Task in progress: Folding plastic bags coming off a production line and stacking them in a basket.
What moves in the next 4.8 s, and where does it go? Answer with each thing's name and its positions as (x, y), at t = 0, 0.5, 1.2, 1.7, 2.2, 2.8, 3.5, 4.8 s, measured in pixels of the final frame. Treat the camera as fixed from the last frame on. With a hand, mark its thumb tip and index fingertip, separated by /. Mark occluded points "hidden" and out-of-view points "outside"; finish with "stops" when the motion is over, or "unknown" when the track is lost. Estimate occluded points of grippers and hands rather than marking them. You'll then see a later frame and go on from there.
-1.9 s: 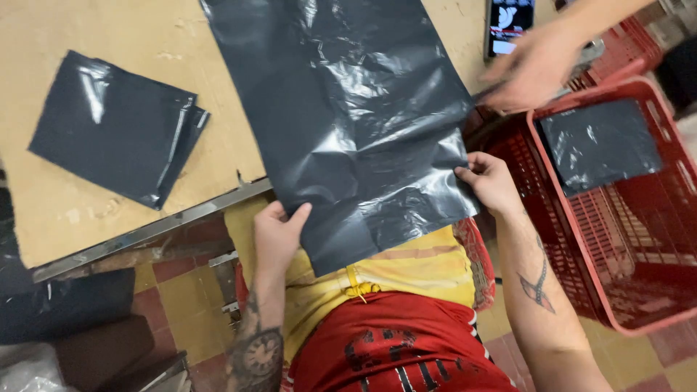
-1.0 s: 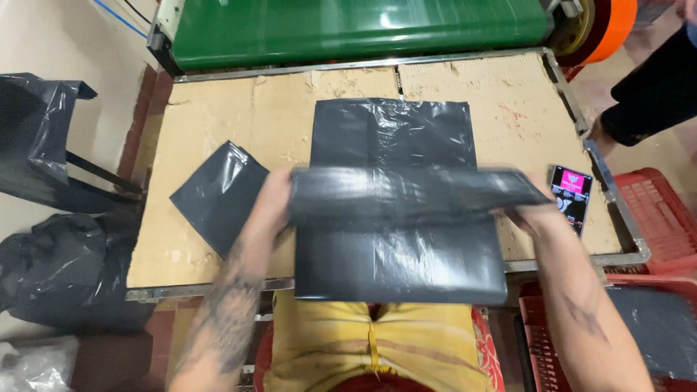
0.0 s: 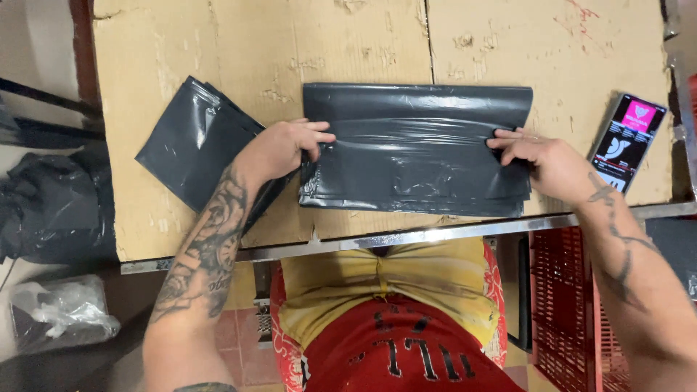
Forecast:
black plastic bag: (415, 147) (420, 150) (443, 177) (436, 174) (319, 151) (293, 160) (294, 162) outside
stack of folded black plastic bags: (205, 147) (205, 147) (205, 147) (241, 153) (259, 189) hidden hidden hidden
left hand: (293, 148)/(306, 166) (364, 180)/(310, 147) (471, 205)/(453, 171) (184, 106)/(177, 100) (247, 176)/(237, 140) (310, 186)/(241, 141) (301, 196)/(227, 153) (652, 291)/outside
right hand: (536, 163)/(507, 166) (386, 110)/(432, 63) (433, 139)/(414, 120) (449, 138)/(443, 125) (346, 138)/(346, 93) (290, 148)/(278, 83) (287, 158)/(271, 85) outside

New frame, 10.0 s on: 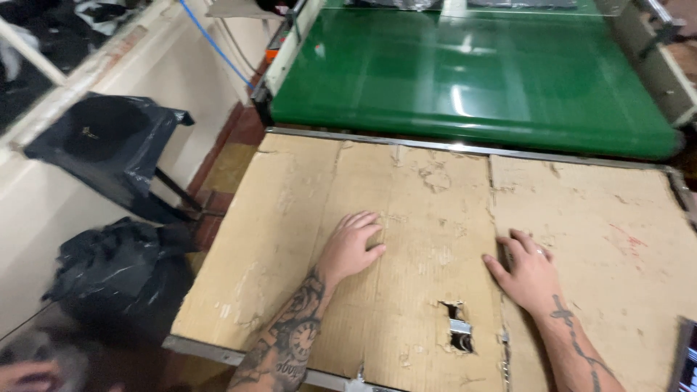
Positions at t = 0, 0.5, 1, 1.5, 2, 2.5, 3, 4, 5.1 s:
left hand: (385, 247)/(382, 229) (384, 246)/(383, 224) (385, 250)/(382, 228) (386, 250)/(382, 229) (387, 246)/(381, 229) (384, 249)/(382, 229) (386, 249)/(382, 228) (386, 231)/(373, 241) (374, 236)/(371, 248)
right hand: (486, 258)/(498, 242) (488, 257)/(499, 242) (487, 258)/(499, 241) (486, 258)/(499, 242) (487, 258)/(499, 240) (486, 259)/(499, 242) (487, 257)/(499, 241) (406, 64)/(417, 19) (405, 47)/(416, 17)

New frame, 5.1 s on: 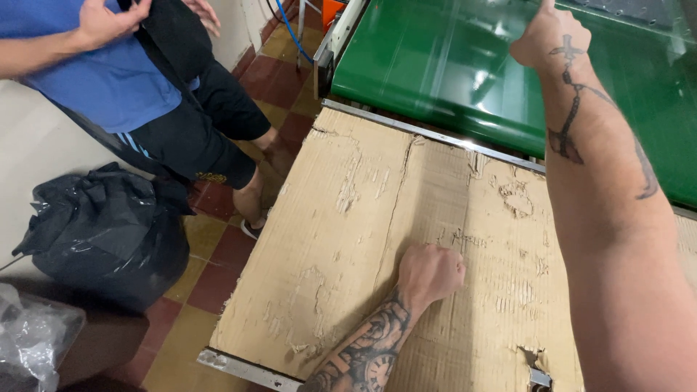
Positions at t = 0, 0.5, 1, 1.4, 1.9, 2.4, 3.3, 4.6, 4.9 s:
right hand: (525, 45)/(548, 9) (524, 56)/(540, 13) (516, 67)/(526, 41) (512, 67)/(523, 40) (510, 74)/(518, 53) (497, 80)/(512, 62) (536, 38)/outside (539, 54)/outside (553, 61)/(582, 2)

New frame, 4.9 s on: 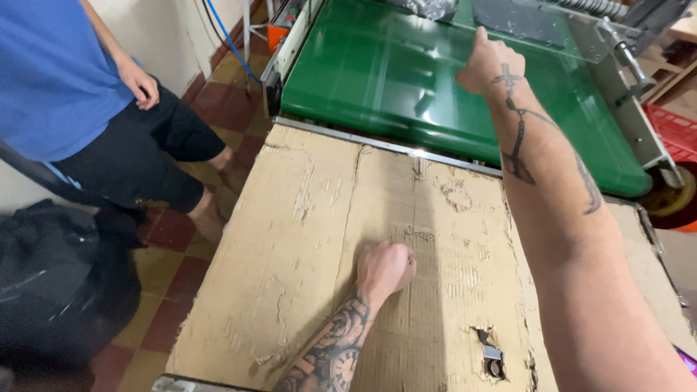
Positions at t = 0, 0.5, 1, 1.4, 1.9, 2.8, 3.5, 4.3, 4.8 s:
left hand: (408, 256)/(407, 268) (406, 255)/(405, 270) (408, 259)/(405, 271) (404, 258)/(397, 272) (405, 264)/(398, 273) (401, 262)/(391, 272) (427, 266)/(417, 262) (433, 275)/(420, 249) (418, 267)/(410, 251)
right hand: (467, 73)/(482, 26) (486, 72)/(501, 38) (484, 73)/(499, 31) (524, 42)/(536, 6) (492, 173)/(500, 162) (467, 181)/(476, 175) (518, 300)/(525, 282) (500, 295)/(520, 266) (493, 292)/(509, 262)

